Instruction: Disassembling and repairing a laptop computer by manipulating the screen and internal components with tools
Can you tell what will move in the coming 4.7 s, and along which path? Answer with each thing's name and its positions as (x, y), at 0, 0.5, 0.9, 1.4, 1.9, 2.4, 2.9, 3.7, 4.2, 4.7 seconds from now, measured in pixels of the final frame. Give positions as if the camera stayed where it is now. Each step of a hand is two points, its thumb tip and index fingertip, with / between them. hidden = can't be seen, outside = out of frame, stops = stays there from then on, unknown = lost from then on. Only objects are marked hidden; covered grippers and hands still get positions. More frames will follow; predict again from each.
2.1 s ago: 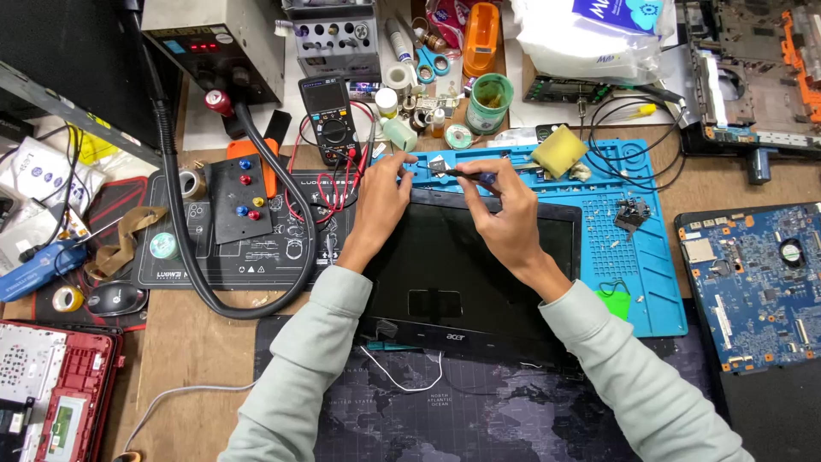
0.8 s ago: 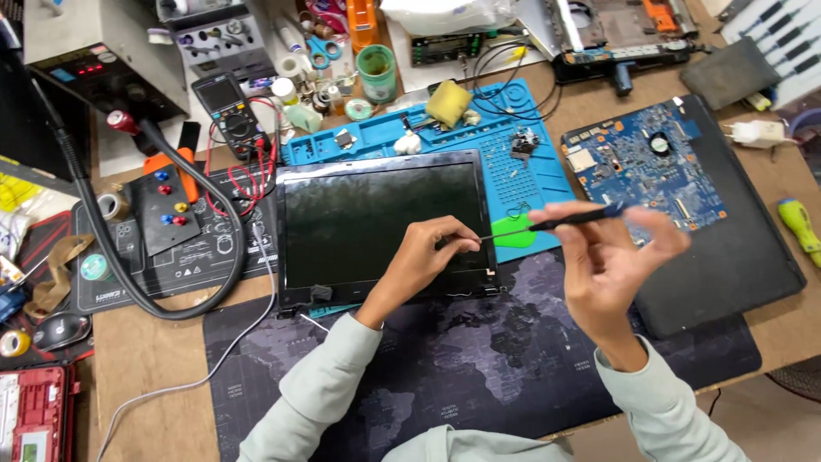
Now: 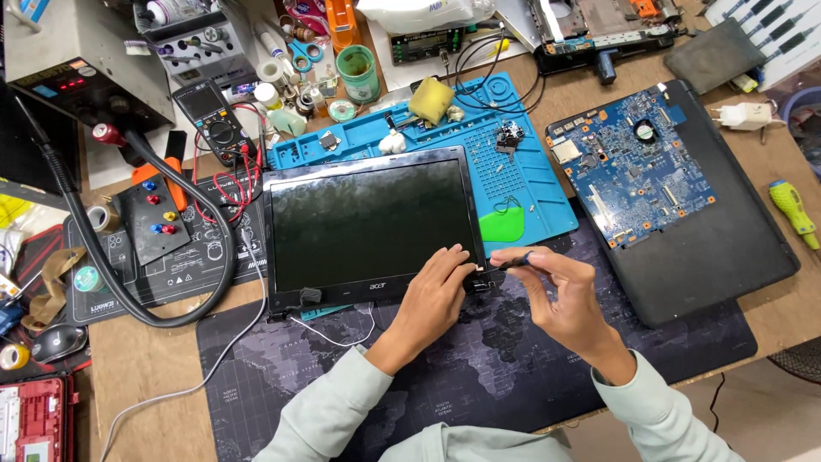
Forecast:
black Acer laptop screen: (375, 231) (375, 231) (375, 231) (375, 231) (375, 231) (375, 231) (377, 229) (386, 235) stops
black-handled screwdriver: (508, 263) (507, 263) (501, 257) (497, 253) (500, 259) (529, 232) (500, 236) (520, 225) (497, 205) hidden
left hand: (461, 280)/(472, 267) (478, 291)/(475, 265) (480, 287)/(473, 265) (481, 287)/(473, 265) (481, 287)/(474, 264) (472, 301)/(448, 256) (301, 246)/(283, 237) (302, 253)/(291, 259) (309, 222)/(295, 224) (289, 163)/(288, 167)
right hand: (510, 270)/(531, 254) (500, 272)/(530, 259) (504, 261)/(517, 256) (500, 255)/(508, 248) (493, 268)/(506, 260) (536, 220)/(539, 215) (480, 231)/(473, 217) (495, 207)/(492, 196) (478, 183)/(482, 157) (392, 151)/(379, 135)

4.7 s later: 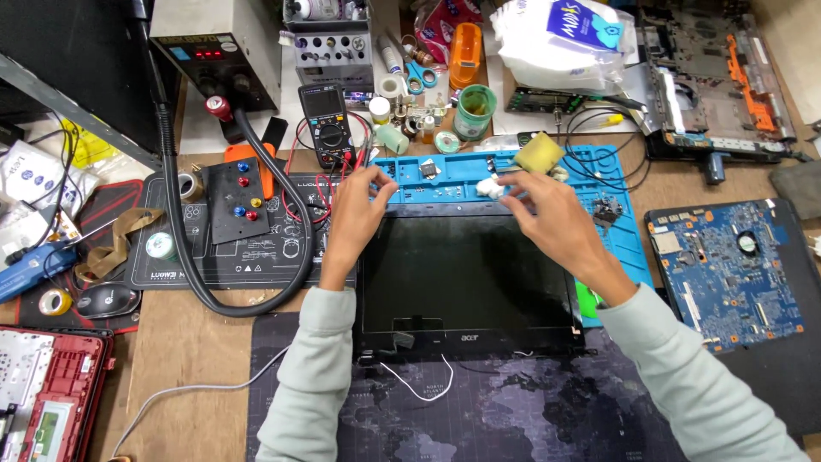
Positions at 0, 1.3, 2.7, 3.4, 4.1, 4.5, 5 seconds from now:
metal tweezers: hidden hidden (406, 158) (445, 151) (439, 161) (440, 162) (443, 214)
left hand: (397, 185)/(393, 189) (363, 131)/(358, 158) (385, 144)/(388, 140) (372, 127)/(373, 129) (368, 126)/(371, 126) (369, 126)/(373, 127) (360, 179)/(362, 170)
right hand: (505, 201)/(497, 183) (338, 43)/(344, 45) (410, 162)/(394, 136) (434, 157)/(439, 150) (429, 166)/(432, 158) (430, 168)/(432, 160) (424, 225)/(424, 214)

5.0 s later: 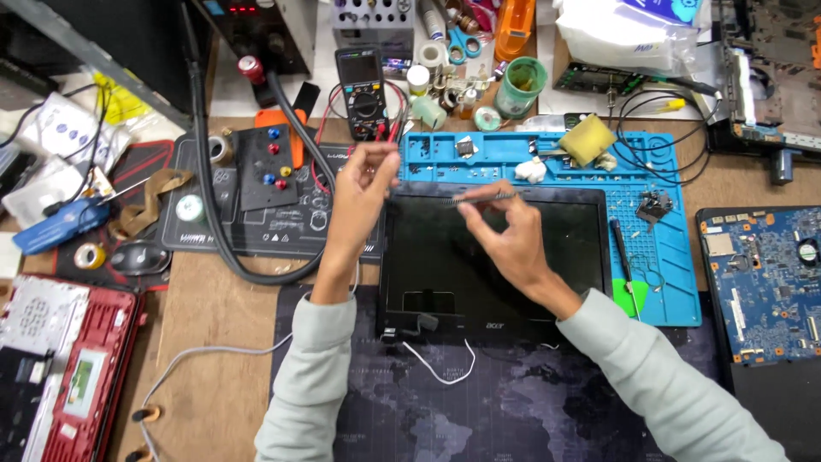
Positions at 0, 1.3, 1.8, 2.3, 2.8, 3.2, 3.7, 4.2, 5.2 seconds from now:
metal tweezers: (481, 199) (429, 314) (434, 309) (435, 308) (482, 232) (483, 145) stops
left hand: (396, 156)/(398, 146) (380, 317)/(378, 283) (386, 318)/(376, 281) (380, 321)/(377, 279) (382, 263)/(385, 241) (422, 151)/(422, 139) (419, 137)/(421, 127) stops
right hand: (459, 209)/(461, 198) (422, 325)/(418, 311) (428, 319)/(423, 305) (430, 317)/(425, 303) (467, 238)/(467, 223) (476, 149)/(482, 141) (469, 148)/(474, 140) stops

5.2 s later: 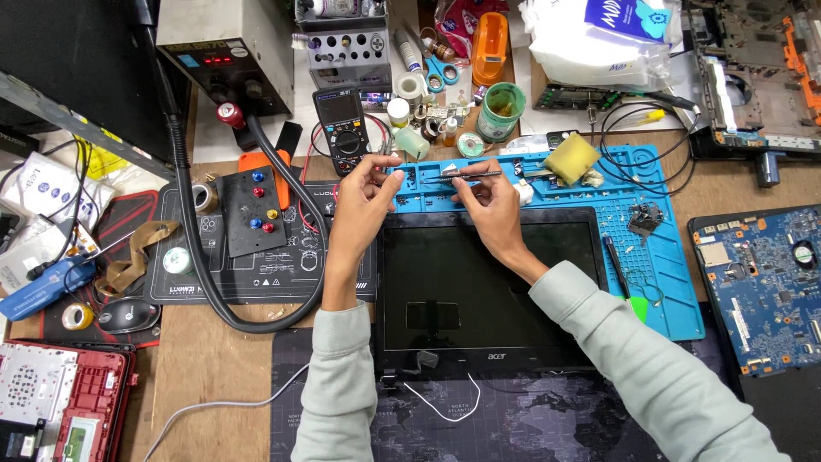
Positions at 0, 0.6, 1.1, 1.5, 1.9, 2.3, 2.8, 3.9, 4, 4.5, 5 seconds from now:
metal tweezers: (464, 177) (463, 177) (484, 178) (596, 261) (678, 351) (691, 373) (691, 375) (724, 371) (730, 367) (713, 350) (712, 344)
left hand: (402, 174)/(403, 160) (403, 174)/(402, 161) (409, 175)/(409, 159) (514, 266)/(519, 247) (595, 365)/(600, 350) (599, 377)/(618, 347) (599, 373)/(617, 352) (599, 372)/(621, 360) (598, 371)/(623, 360) (599, 370)/(617, 359) (588, 366)/(622, 355)
right hand: (456, 183)/(459, 172) (456, 184)/(458, 174) (472, 183)/(477, 175) (589, 265)/(590, 251) (674, 355)/(676, 344) (685, 378)/(686, 367) (683, 380)/(682, 367) (712, 375)/(718, 364) (726, 371)/(728, 360) (726, 360)/(719, 349) (725, 351)/(721, 340)

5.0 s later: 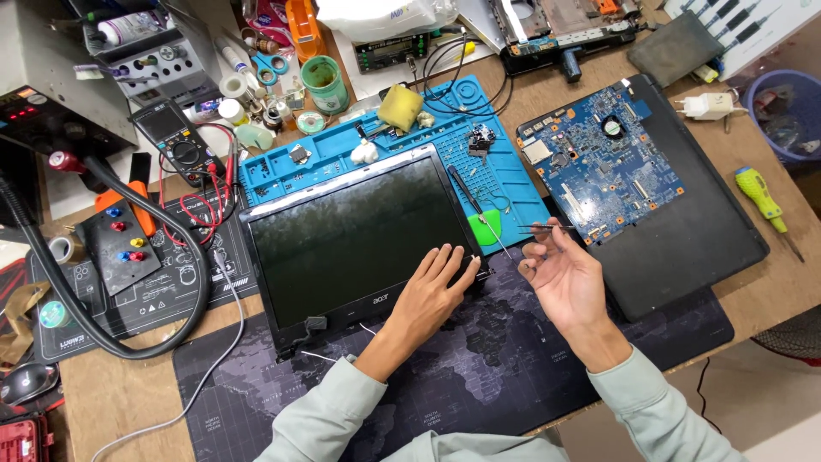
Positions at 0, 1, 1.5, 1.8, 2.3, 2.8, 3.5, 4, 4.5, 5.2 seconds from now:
metal tweezers: (546, 227) (498, 224) (450, 241) (437, 245) (379, 250) (345, 224) (314, 165) (316, 159) (376, 188) (480, 192)
left hand: (461, 283)/(479, 263) (448, 276)/(443, 260) (409, 285)/(409, 278) (374, 281)/(378, 274) (355, 268)/(362, 261) (326, 250)/(342, 236) (284, 238)/(303, 220) (286, 240)/(304, 220) (298, 240)/(306, 237) (253, 255)/(273, 267)
right hand: (558, 230)/(552, 222) (512, 225)/(505, 217) (460, 241)/(456, 231) (440, 242)/(432, 234) (366, 274)/(359, 266) (339, 239)/(336, 234) (318, 171)/(319, 169) (325, 164)/(321, 163) (372, 195)/(377, 199) (472, 197)/(460, 165)

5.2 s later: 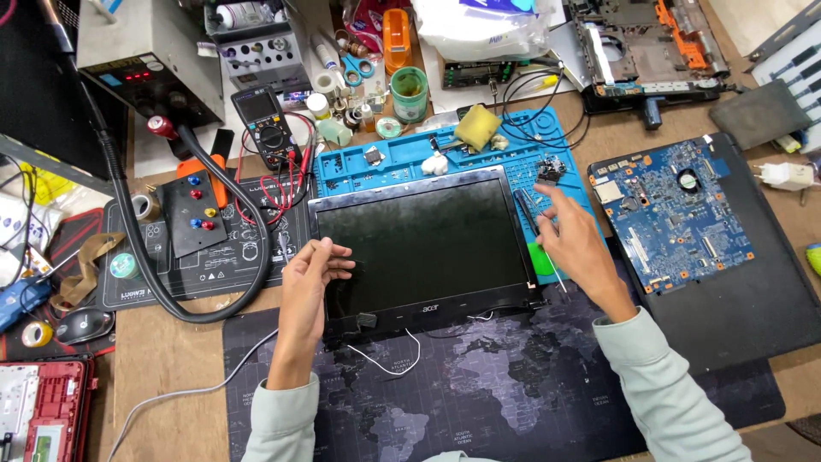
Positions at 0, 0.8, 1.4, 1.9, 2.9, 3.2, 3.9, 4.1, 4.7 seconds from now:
black-handled screwdriver: (536, 235) (536, 235) (536, 235) (536, 235) (536, 235) (536, 235) (536, 235) (534, 228) (469, 165)
metal tweezers: (552, 218) (491, 201) (379, 131) (253, 38) hidden hidden hidden hidden hidden
left hand: (328, 240)/(343, 254) (311, 197)/(323, 210) (244, 126)/(257, 133) (218, 125)/(235, 128) (230, 129)/(245, 130) (248, 126)/(258, 130) (396, 203)/(386, 215) (405, 220)/(398, 225) (370, 198)/(369, 203)
right hand: (543, 221)/(535, 188) (482, 210)/(481, 180) (381, 121)/(383, 114) (250, 39)/(251, 33) (279, 68)/(255, 20) (335, 109)/(328, 81) (528, 220)/(529, 202) (530, 225)/(528, 203) (463, 169)/(464, 155)

